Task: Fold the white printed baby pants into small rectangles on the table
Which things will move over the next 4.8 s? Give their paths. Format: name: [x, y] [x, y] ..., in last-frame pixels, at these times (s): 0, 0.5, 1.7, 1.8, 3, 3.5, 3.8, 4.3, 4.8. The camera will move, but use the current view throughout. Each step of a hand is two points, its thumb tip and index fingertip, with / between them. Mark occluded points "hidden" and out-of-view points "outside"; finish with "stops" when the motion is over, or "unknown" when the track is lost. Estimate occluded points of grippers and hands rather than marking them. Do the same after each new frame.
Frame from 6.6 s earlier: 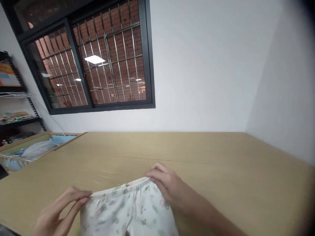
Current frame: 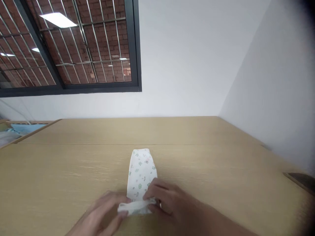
white printed baby pants: [141, 178] [143, 169] [142, 170] [142, 171] [141, 156] [142, 155] stops
right hand: [153, 204]/[146, 207] [148, 147]/[147, 145] [135, 165]/[130, 156] [136, 161]/[131, 152] [151, 149]/[151, 150] [145, 150]/[144, 143] [140, 159]/[138, 149] [146, 160]/[144, 148] [151, 153]/[146, 147]

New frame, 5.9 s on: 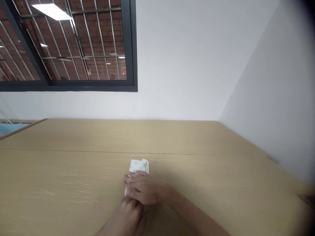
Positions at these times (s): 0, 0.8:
left hand: [142, 213]/[147, 203] [130, 179]/[129, 183]
right hand: [125, 194]/[119, 191] [144, 163]/[141, 154]

